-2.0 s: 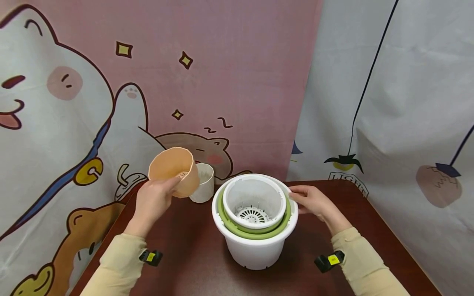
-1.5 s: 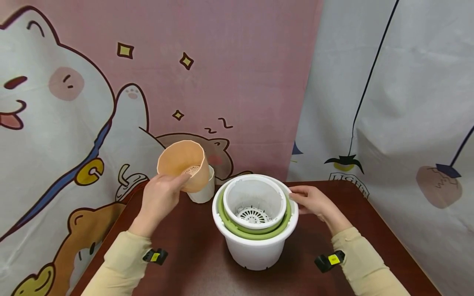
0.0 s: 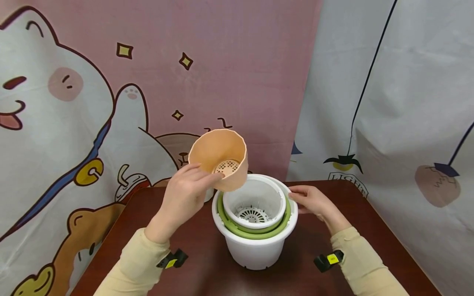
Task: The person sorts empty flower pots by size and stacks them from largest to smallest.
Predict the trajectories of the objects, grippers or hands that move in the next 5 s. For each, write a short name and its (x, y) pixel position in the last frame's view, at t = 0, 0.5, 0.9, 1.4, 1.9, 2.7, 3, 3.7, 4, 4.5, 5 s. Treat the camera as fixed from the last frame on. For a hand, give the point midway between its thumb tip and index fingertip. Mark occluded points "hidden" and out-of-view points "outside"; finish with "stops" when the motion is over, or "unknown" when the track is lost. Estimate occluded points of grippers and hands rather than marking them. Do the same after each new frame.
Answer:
peach-orange flower pot: (220, 160) (236, 168) (247, 178) (252, 190) (253, 195) (254, 198) stops
left hand: (220, 179) (234, 187) (242, 196) (248, 204) (251, 211) (252, 215) (251, 215) (247, 212) (242, 210) (233, 202) (218, 193)

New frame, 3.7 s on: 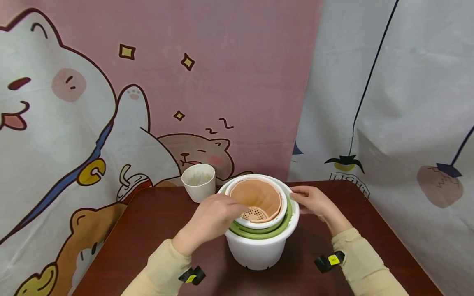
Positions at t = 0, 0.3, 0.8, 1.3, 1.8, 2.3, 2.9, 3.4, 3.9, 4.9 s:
left hand: (248, 212) (243, 210) (234, 202) (219, 193) (209, 190) (208, 186) (212, 184) (214, 185) (214, 187) (209, 191)

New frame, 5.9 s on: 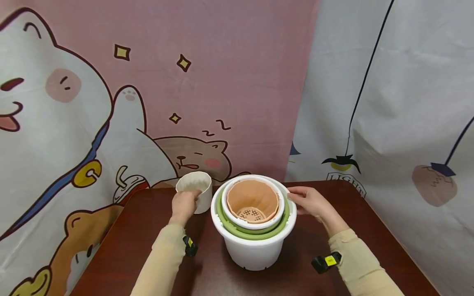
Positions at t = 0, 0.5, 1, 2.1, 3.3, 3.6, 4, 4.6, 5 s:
small cream flower pot: (195, 192) (195, 190) (194, 184) (194, 162) (205, 155) (212, 156) (222, 156) (234, 159) (243, 164)
left hand: (203, 197) (203, 195) (201, 190) (199, 171) (207, 168) (211, 169) (220, 171) (233, 176) (241, 182)

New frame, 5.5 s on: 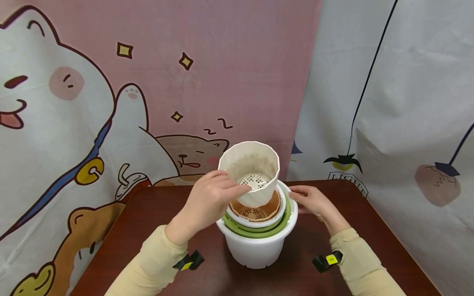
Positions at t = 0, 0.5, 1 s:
small cream flower pot: (250, 173) (253, 182) (255, 189)
left hand: (245, 188) (249, 195) (252, 201)

